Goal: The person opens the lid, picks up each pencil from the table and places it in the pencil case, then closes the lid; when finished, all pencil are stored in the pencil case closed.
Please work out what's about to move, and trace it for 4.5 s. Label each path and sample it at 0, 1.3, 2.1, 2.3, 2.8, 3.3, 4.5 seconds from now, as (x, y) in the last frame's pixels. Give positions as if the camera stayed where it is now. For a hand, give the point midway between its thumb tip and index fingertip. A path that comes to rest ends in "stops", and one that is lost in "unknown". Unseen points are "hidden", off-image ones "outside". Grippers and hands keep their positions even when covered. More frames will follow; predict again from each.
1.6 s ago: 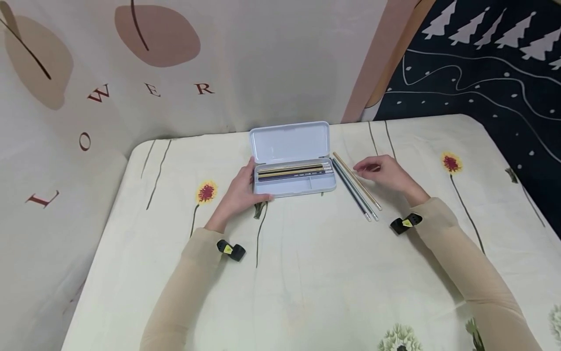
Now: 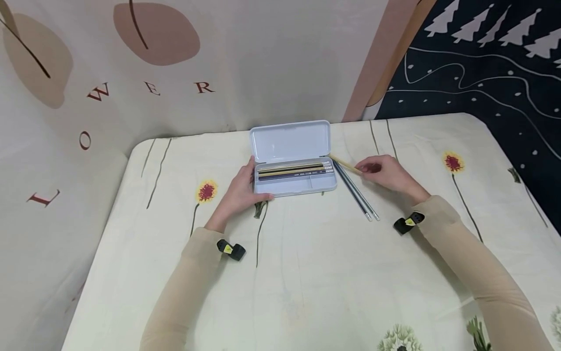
yellow pencil: (359, 172) (344, 172) (313, 169) (305, 169) (297, 167) stops
right hand: (353, 171) (338, 171) (313, 169) (308, 168) (299, 167) (287, 169) (308, 156)

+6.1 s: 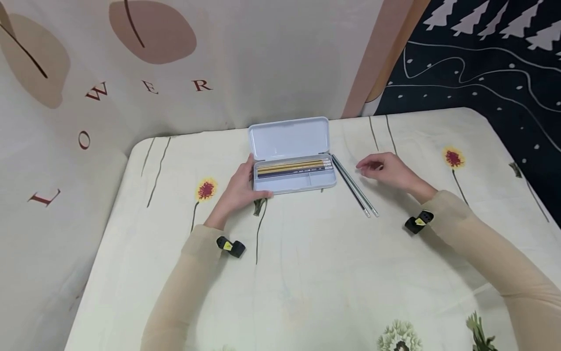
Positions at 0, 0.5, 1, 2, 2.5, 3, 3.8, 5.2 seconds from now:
pale green pencil: (356, 184) (356, 184) (355, 184) (357, 174) (362, 171) (359, 169) (344, 165) (303, 158)
right hand: (353, 170) (352, 179) (348, 183) (351, 176) (359, 172) (355, 171) (342, 167) (304, 157)

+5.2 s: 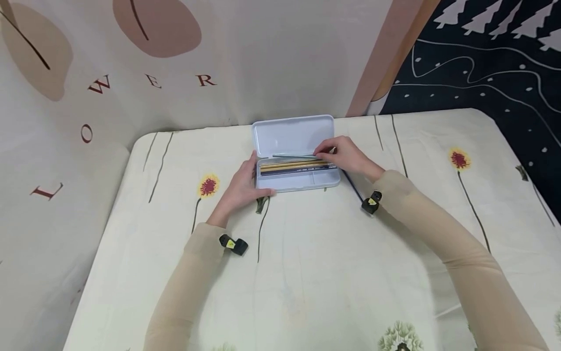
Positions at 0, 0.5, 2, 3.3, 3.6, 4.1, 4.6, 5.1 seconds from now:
pale green pencil: (308, 157) (301, 157) stops
dark blue pencil: (354, 186) (354, 186) (354, 186) (354, 186) (354, 186) (354, 186) (356, 184) (361, 174)
right hand: (308, 155) (301, 157) (295, 156) (342, 168) (347, 175) (348, 182) (347, 183) (355, 175)

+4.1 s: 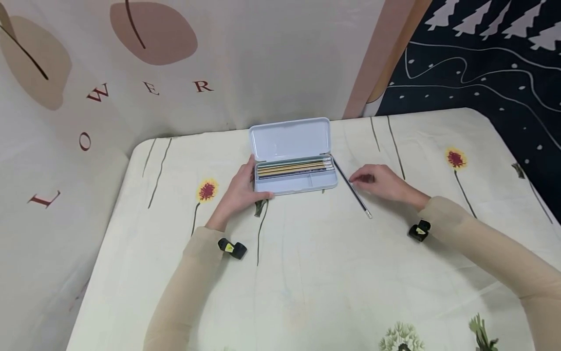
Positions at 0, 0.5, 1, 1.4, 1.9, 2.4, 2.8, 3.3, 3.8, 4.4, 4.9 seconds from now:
dark blue pencil: (352, 187) (353, 185) (358, 175) (366, 172) (362, 172) (349, 174) (337, 173) (321, 169) (307, 168) (296, 165) (294, 164)
right hand: (346, 183) (344, 185) (352, 176) (361, 172) (360, 173) (348, 175) (337, 172) (322, 167) (309, 169) (297, 163) (290, 161)

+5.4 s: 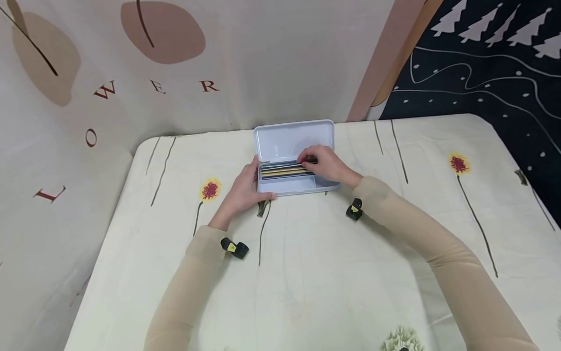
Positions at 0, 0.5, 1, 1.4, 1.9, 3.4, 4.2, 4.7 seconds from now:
pale lavender pencil case: (297, 160) (298, 160) (297, 160) (297, 160) (297, 160) (298, 168) (301, 175) (301, 175)
left hand: (259, 174) (259, 174) (259, 175) (260, 174) (259, 174) (258, 151) (262, 165) (266, 169)
right hand: (293, 163) (311, 149) (329, 139) (334, 127) (323, 129) (335, 150) (338, 168) (329, 171)

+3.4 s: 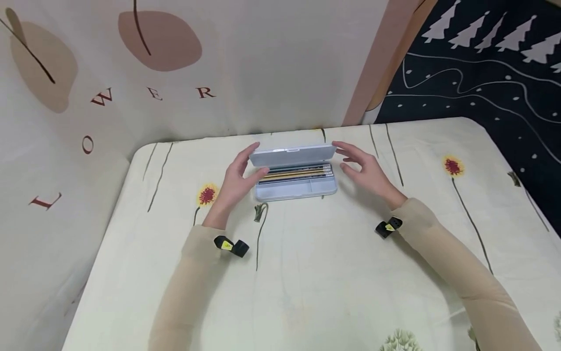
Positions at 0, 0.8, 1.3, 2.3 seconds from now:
left hand: (254, 156) (258, 169) (263, 173) (262, 175)
right hand: (330, 154) (334, 171) (325, 174) (291, 183)

